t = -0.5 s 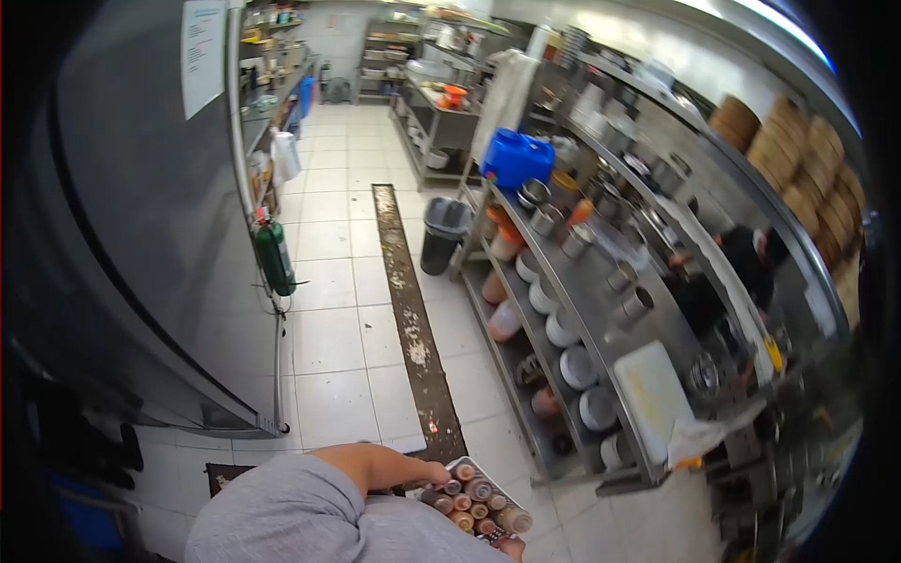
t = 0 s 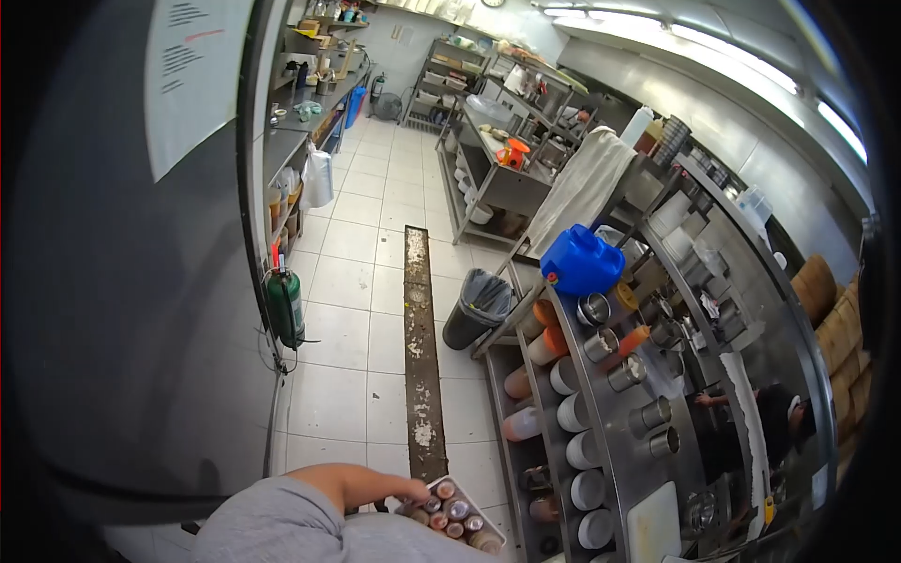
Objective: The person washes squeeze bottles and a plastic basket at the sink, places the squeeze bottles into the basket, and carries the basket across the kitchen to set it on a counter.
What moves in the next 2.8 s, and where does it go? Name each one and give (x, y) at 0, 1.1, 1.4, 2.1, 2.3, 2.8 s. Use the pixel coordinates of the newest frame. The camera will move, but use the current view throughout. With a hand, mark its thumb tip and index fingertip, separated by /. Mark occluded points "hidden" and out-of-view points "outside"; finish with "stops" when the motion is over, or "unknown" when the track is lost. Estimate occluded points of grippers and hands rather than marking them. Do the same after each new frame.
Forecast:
white plastic basket of squeeze bottles: (453, 517) (416, 261) (409, 223) (382, 155) (372, 145) (348, 90)
left hand: (414, 505)/(417, 506) (394, 251)/(397, 257) (388, 217)/(391, 223) (363, 153)/(367, 157) (356, 145)/(358, 148) (334, 88)/(333, 90)
right hand: (466, 507)/(465, 506) (424, 261)/(424, 263) (413, 225)/(412, 226) (384, 156)/(383, 156) (380, 149)/(379, 148) (366, 96)/(366, 94)

